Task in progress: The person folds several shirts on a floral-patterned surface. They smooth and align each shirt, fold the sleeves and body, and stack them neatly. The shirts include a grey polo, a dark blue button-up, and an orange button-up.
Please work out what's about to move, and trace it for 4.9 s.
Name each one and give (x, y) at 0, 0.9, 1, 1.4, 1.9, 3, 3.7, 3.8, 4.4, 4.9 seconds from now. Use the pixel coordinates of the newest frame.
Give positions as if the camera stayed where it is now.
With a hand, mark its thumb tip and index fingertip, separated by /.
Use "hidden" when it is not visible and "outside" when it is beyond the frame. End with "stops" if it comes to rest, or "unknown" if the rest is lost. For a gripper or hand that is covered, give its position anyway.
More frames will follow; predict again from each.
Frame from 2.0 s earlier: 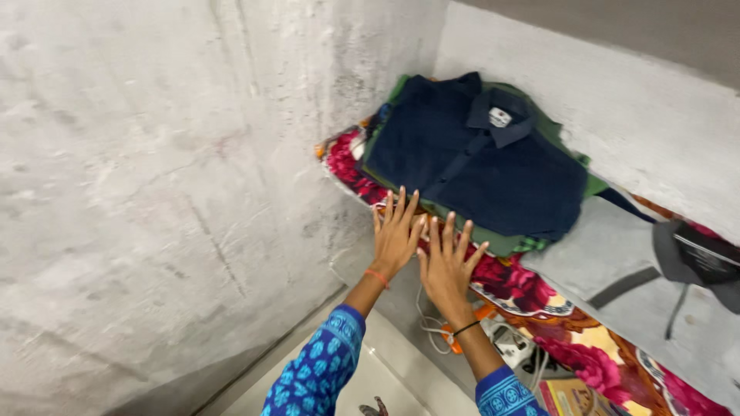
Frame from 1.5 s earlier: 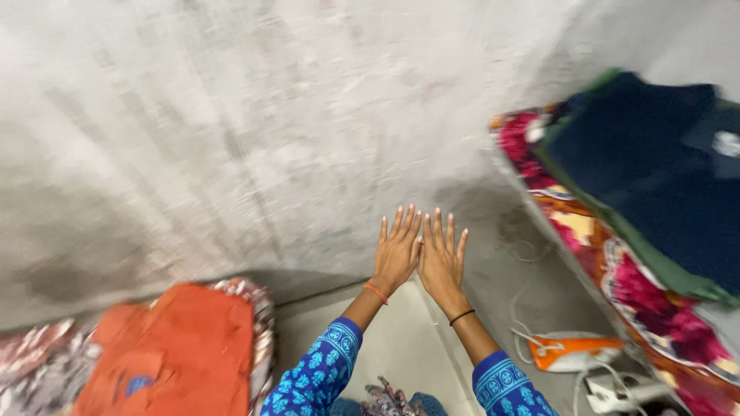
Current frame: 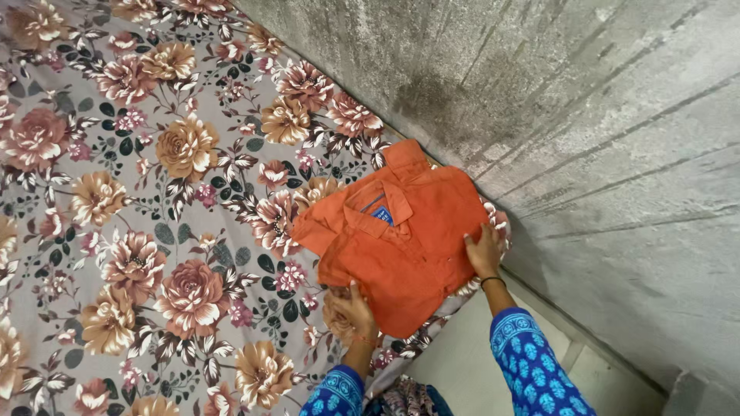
orange button-up shirt: (399, 243) (382, 246) (385, 245) (402, 255) (460, 288) outside outside outside outside outside
left hand: (353, 280)/(330, 279) (362, 268)/(352, 262) (363, 262)/(355, 257) (367, 263)/(363, 250) (418, 283)/(412, 264) outside outside outside outside unknown
right hand: (461, 232)/(482, 217) (433, 234)/(437, 214) (433, 230)/(436, 209) (456, 238)/(458, 220) (526, 285)/(529, 269) outside unknown

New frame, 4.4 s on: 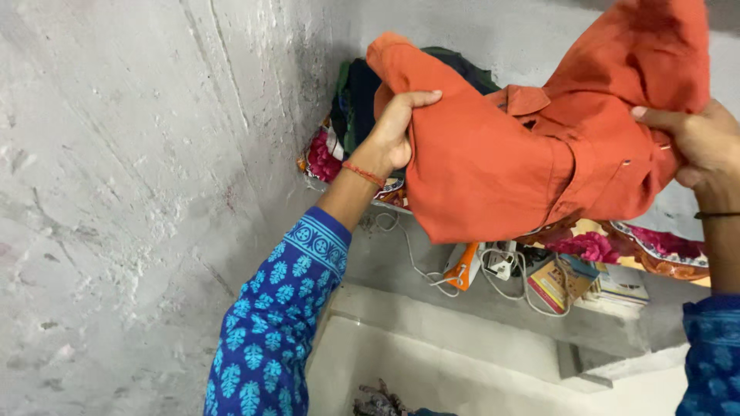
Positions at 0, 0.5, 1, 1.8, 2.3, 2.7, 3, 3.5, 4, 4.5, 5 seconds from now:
orange button-up shirt: (538, 150) (510, 83) (443, 114) (442, 119) (433, 118) (433, 118) (433, 118) (433, 118) (433, 118) (432, 111) (434, 109)
left hand: (436, 94)/(452, 96) (442, 18)/(450, 19) (385, 75)/(383, 76) (379, 112)/(371, 86) (396, 96)/(358, 52) (418, 109)/(401, 78) (414, 111)/(392, 81) (411, 97)/(388, 76) (412, 75)/(391, 58) (424, 74)/(427, 66) (432, 80)/(430, 77)
right hand: (635, 116)/(639, 87) (598, 69)/(602, 56) (521, 105)/(513, 108) (511, 137)/(525, 125) (533, 111)/(572, 102) (460, 119)/(486, 101) (459, 120)/(483, 104) (457, 113)/(481, 101) (436, 79)/(458, 63) (446, 82)/(448, 74) (447, 79)/(449, 78)

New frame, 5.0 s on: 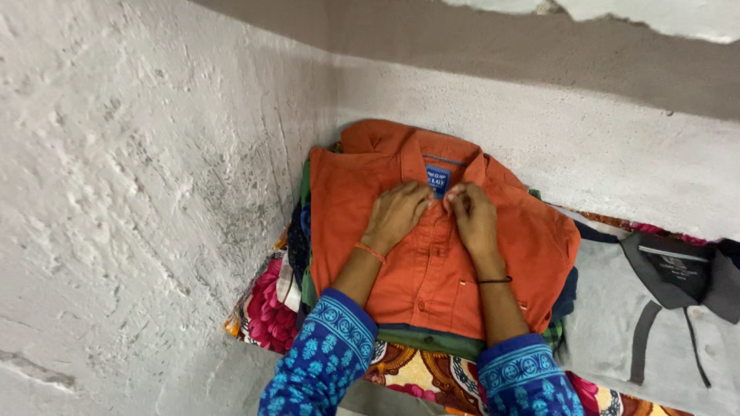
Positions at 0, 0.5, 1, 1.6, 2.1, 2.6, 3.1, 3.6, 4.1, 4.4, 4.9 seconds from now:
left hand: (431, 200)/(428, 194) (434, 208)/(435, 176) (428, 203)/(439, 177) (363, 254)/(338, 223) (364, 256)/(341, 225) (364, 260)/(337, 229) (428, 275)/(404, 237) (428, 272)/(403, 234) (431, 266)/(408, 228) (420, 178)/(407, 167) (422, 163)/(405, 144)
right hand: (453, 195)/(455, 194) (456, 189)/(460, 186) (438, 199)/(442, 189) (432, 221)/(440, 197) (454, 321)/(478, 270) (509, 364)/(514, 323) (481, 252)/(507, 225) (445, 206)/(441, 195) (437, 194)/(446, 187) (433, 195)/(446, 187) (439, 191)/(447, 181)

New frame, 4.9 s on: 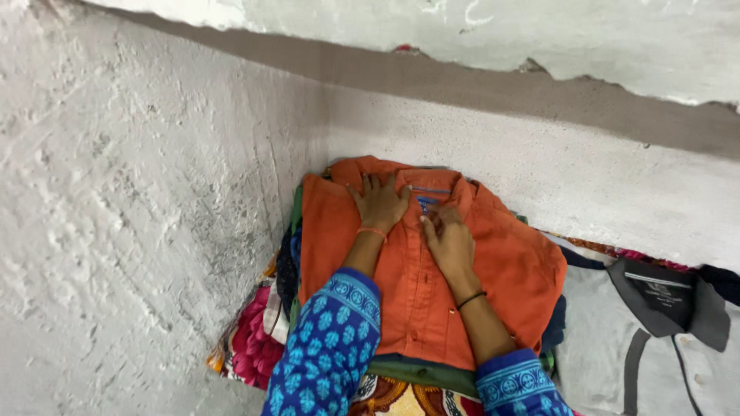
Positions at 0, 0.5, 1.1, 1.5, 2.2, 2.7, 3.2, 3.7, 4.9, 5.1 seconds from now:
left hand: (408, 188)/(392, 169) (413, 191)/(405, 170) (405, 186)/(404, 172) (400, 193)/(405, 146) (407, 194)/(403, 194) (389, 179)/(382, 176) (401, 174)/(391, 185) (406, 184)/(407, 178) (390, 160)/(384, 139) (414, 185)/(412, 159)
right hand: (424, 216)/(432, 207) (429, 217)/(445, 196) (442, 186)/(455, 192) (435, 212)/(434, 199) (468, 202)/(466, 198) (470, 216)/(476, 197) (488, 206)/(487, 204) (464, 239)/(462, 232) (526, 171)/(537, 160) (500, 182)/(491, 178)

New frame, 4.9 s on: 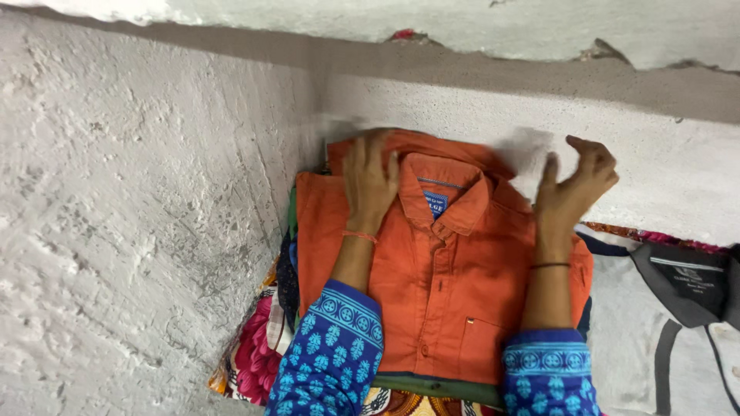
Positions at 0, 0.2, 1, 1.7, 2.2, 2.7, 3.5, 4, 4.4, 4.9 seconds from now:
orange button-up shirt: (437, 260) (438, 260) (437, 257) (433, 258) (433, 258) (433, 258) (445, 277) (445, 300) (446, 302) (434, 276)
left hand: (393, 152)/(385, 130) (420, 177)/(417, 149) (409, 170)/(405, 157) (407, 170)/(396, 150) (402, 177)/(397, 152) (397, 258)/(381, 220) (337, 368)/(363, 338) (325, 395)/(349, 365) (379, 364)/(372, 328) (411, 201)/(409, 196)
right hand: (548, 156)/(561, 143) (518, 170)/(507, 165) (476, 169)/(478, 156) (486, 163)/(482, 154) (451, 181)/(473, 160) (499, 311)/(517, 273) (571, 374)/(555, 351) outside/(543, 395) (544, 389)/(530, 355) (455, 220)/(452, 205)

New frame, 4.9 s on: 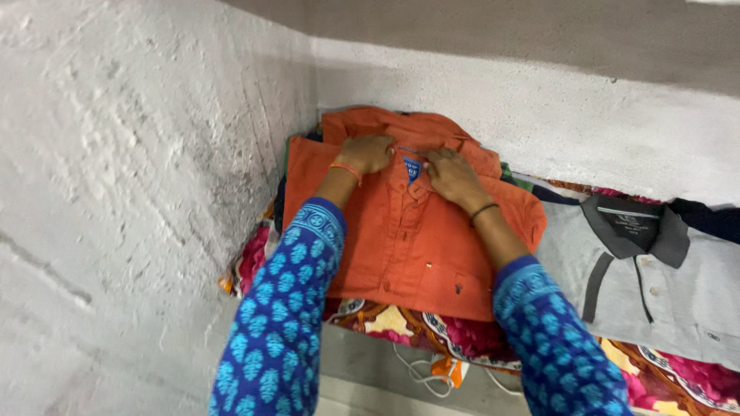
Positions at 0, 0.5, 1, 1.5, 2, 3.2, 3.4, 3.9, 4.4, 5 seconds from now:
orange button-up shirt: (409, 217) (407, 218) (404, 220) (406, 222) (405, 213) (406, 219) (406, 226) (409, 224) (407, 222) (398, 230)
left hand: (390, 152)/(390, 150) (372, 123)/(368, 112) (391, 145)/(384, 126) (397, 150)/(384, 170) (405, 150)/(382, 171) (337, 136)/(335, 119) (334, 138)/(338, 114) (343, 128)/(327, 125) (327, 137)/(340, 127) (334, 198)/(349, 176)
right hand: (427, 167)/(425, 155) (471, 138)/(471, 130) (479, 154)/(481, 152) (479, 162)/(488, 157) (461, 239)/(462, 231) (499, 147)/(501, 145) (498, 166)/(499, 161) (487, 136)/(485, 139) (494, 137)/(488, 133) (494, 267)/(465, 216)

